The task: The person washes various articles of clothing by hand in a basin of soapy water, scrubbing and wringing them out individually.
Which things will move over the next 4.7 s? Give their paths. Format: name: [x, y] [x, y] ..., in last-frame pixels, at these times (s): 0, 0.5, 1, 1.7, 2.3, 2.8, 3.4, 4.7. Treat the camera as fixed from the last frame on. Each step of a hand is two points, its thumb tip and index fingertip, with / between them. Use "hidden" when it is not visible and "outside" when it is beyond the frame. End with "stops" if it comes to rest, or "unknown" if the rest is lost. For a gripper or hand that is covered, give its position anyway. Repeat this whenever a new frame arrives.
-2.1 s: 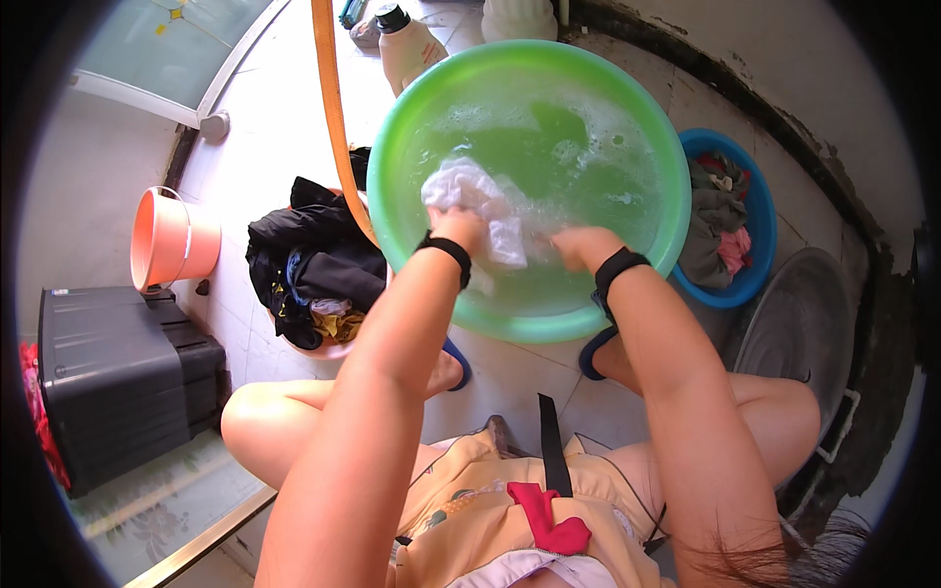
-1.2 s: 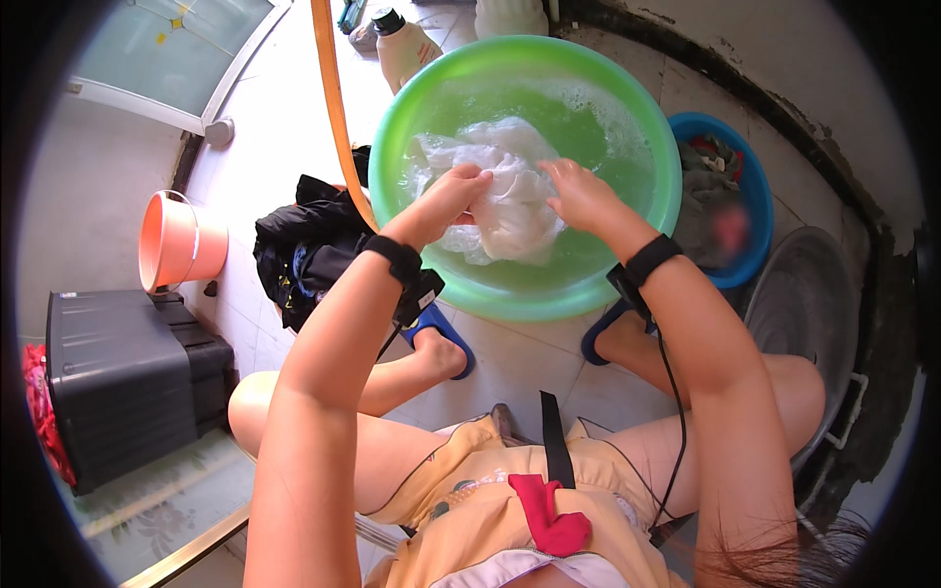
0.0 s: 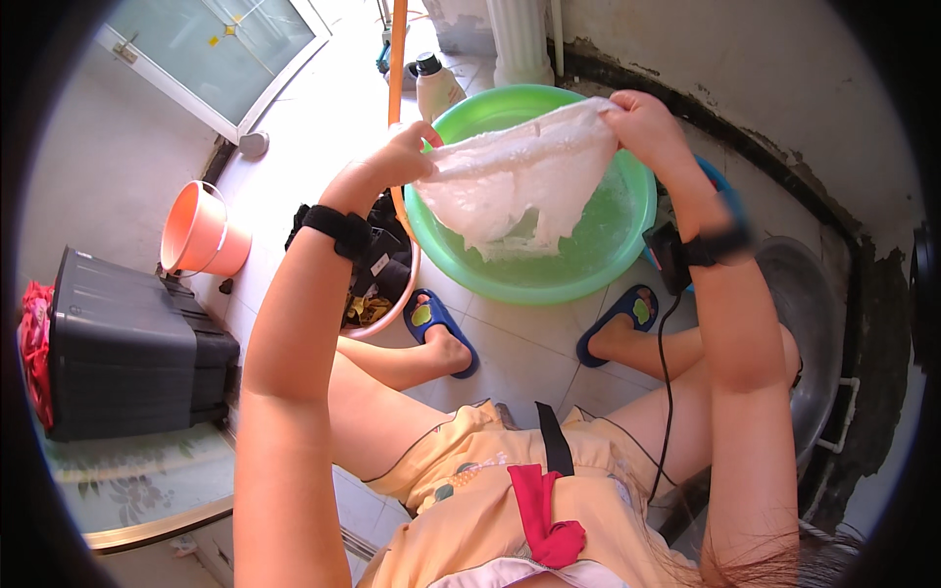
white lace garment: [518, 173] [532, 159] [545, 202] [546, 226] [527, 171] [527, 134] [528, 175] [520, 188]
left hand: [439, 170]/[436, 146] [438, 87]/[438, 98] [530, 241]/[508, 253] [489, 237]/[484, 239] [457, 110]/[443, 107] [422, 57]/[397, 41] [442, 151]/[457, 140] [422, 158]/[419, 161]
right hand: [597, 116]/[598, 122] [612, 73]/[604, 85] [551, 199]/[545, 179] [560, 224]/[555, 210] [600, 91]/[595, 99] [623, 46]/[620, 50] [613, 155]/[609, 148] [626, 166]/[626, 172]

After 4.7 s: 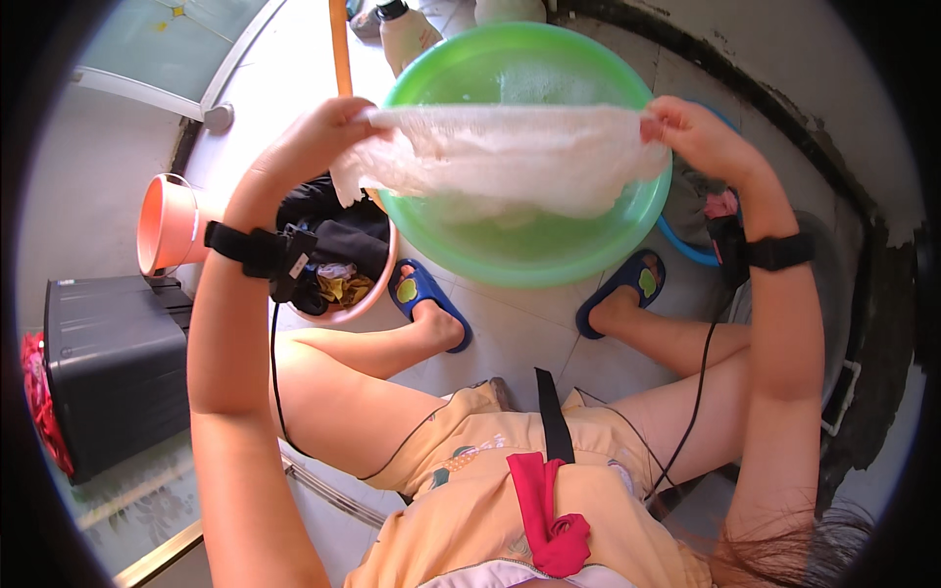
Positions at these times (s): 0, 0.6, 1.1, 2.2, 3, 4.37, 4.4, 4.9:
white lace garment: [507, 159] [457, 4] [515, 188] [513, 192] [509, 210] [503, 243] stops

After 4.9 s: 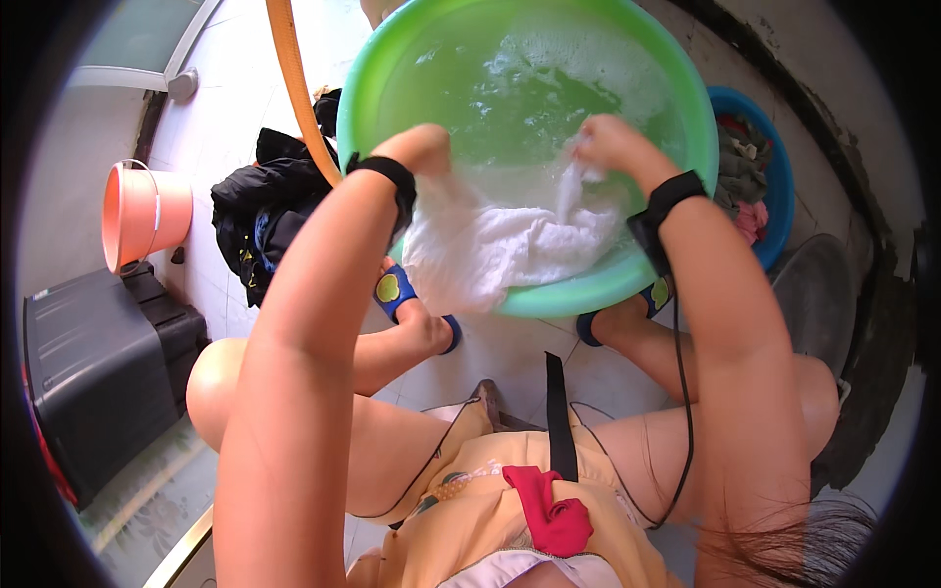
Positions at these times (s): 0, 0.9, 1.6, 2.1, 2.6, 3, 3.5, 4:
white lace garment: [503, 241] [529, 142] [522, 131] [537, 127] [556, 129] [556, 142] [521, 98] [545, 62]
left hand: [442, 169]/[434, 162] [439, 164]/[432, 154] [482, 170]/[460, 176] [476, 171]/[464, 160] [485, 234]/[481, 205] [501, 203]/[493, 183] [335, 11]/[318, 19] outside
right hand: [570, 155]/[583, 142] [637, 204]/[635, 191] [574, 189]/[577, 174] [638, 110]/[628, 117] [622, 157]/[625, 152] [561, 240]/[561, 187] [745, 8]/[742, 14] [672, 23]/outside

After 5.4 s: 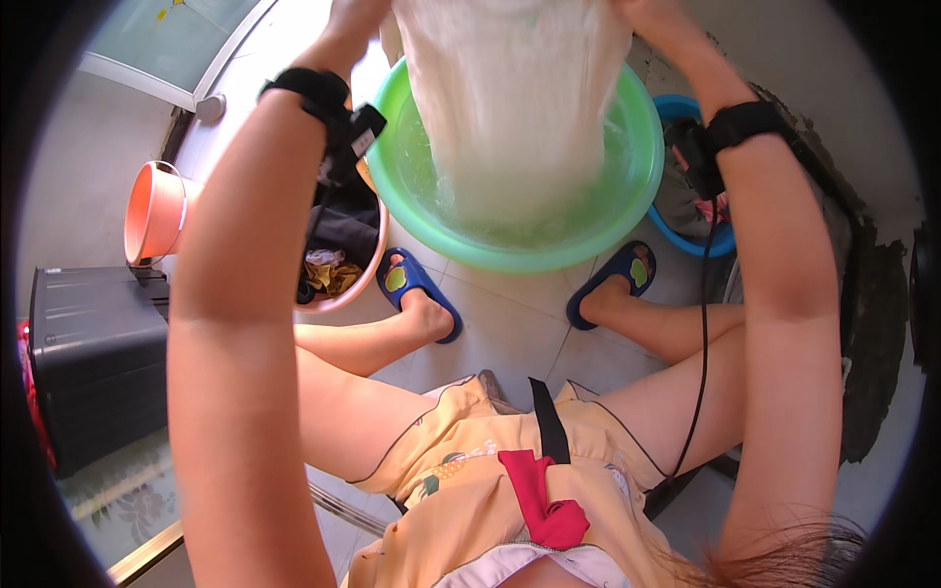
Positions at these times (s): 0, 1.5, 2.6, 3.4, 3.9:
white lace garment: [512, 100] [500, 159] [511, 143] [501, 100] [469, 98]
left hand: outside [453, 165]/[455, 166] [477, 204]/[477, 206] outside [359, 15]/[368, 12]
right hand: [607, 8]/[601, 4] [555, 164]/[561, 163] [551, 215]/[547, 217] [569, 151]/[598, 71] [525, 175]/[561, 151]

